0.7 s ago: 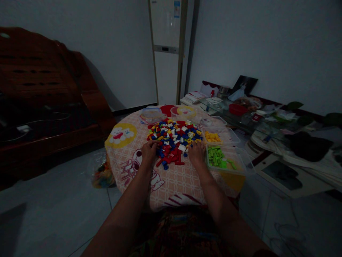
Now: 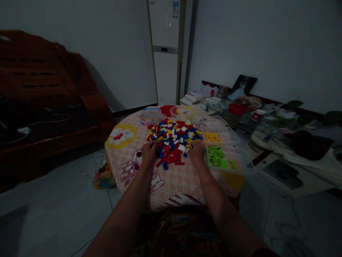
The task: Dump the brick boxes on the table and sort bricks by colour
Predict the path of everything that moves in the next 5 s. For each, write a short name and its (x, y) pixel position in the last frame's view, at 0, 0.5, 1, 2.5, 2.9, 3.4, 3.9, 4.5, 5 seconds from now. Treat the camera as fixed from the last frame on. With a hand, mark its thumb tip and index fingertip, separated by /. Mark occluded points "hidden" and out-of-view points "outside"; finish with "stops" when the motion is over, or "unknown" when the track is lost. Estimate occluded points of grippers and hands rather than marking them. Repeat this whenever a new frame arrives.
yellow bricks: (189, 144) (188, 146) (192, 147) (183, 146) (186, 146) (209, 135) hidden hidden hidden
right hand: (190, 146)/(190, 143) (190, 149)/(188, 144) (194, 150)/(193, 144) (184, 151)/(180, 149) (187, 149)/(184, 146) (210, 138)/(208, 130) (194, 148)/(190, 148) (192, 150)/(190, 147) (194, 147)/(192, 143)

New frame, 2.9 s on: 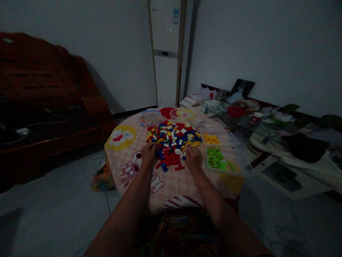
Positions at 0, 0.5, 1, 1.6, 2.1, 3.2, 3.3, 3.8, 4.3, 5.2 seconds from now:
yellow bricks: (186, 148) (208, 137) hidden hidden hidden hidden hidden hidden hidden hidden
yellow bricks: hidden hidden hidden (191, 149) (193, 145) (183, 147) (183, 147) (185, 145) (191, 144) (192, 146)
right hand: (187, 151)/(184, 148) (209, 140)/(208, 133) (194, 150)/(189, 150) (191, 152)/(190, 149) (193, 149)/(191, 145) (182, 150)/(183, 147) (182, 150)/(183, 147) (185, 148)/(184, 144) (192, 146)/(187, 143) (194, 149)/(191, 146)

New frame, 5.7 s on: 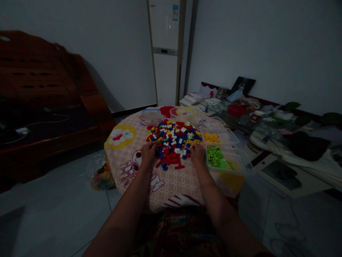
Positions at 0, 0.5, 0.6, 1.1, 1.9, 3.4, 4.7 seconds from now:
yellow bricks: (191, 146) (192, 145) (192, 145) (191, 147) (207, 136) hidden hidden
right hand: (193, 149)/(191, 149) (192, 150)/(190, 145) (192, 149)/(190, 145) (192, 149)/(191, 148) (205, 141)/(204, 132) (190, 148)/(188, 147) (199, 140)/(197, 135)

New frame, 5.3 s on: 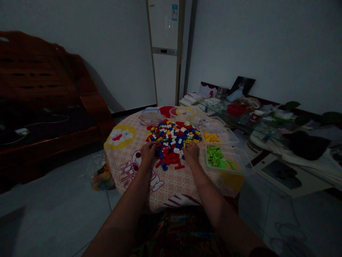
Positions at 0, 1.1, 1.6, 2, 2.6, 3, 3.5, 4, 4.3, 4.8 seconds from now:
yellow bricks: (186, 144) (187, 145) (210, 136) hidden hidden hidden hidden hidden hidden hidden
right hand: (184, 148)/(184, 147) (187, 148)/(186, 148) (207, 138)/(208, 134) (192, 145)/(188, 141) (183, 146)/(179, 144) (184, 147)/(181, 145) (183, 145)/(182, 146) stops

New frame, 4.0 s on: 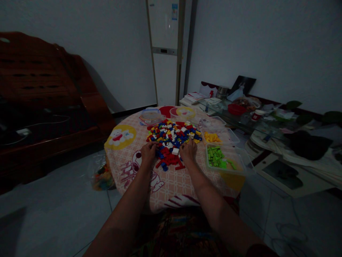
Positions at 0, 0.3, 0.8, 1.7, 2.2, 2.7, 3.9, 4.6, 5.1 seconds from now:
yellow bricks: (185, 143) (186, 144) (184, 144) (190, 141) (198, 134) hidden hidden hidden hidden
right hand: (182, 147)/(181, 148) (183, 147)/(182, 148) (182, 146)/(181, 147) (189, 142)/(187, 143) (197, 139)/(193, 137) (187, 146)/(185, 141) (189, 147)/(186, 145) stops

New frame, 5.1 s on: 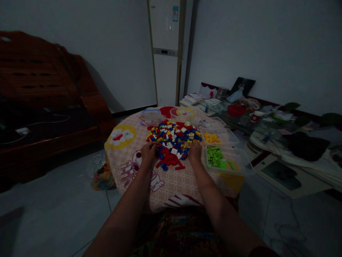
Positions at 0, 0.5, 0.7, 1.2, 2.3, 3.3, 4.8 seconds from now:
right hand: (192, 148)/(188, 145) (192, 146)/(189, 143) (198, 141)/(196, 138) (193, 142)/(190, 140) (185, 148)/(181, 146) (185, 147)/(182, 148) (182, 151)/(179, 148)

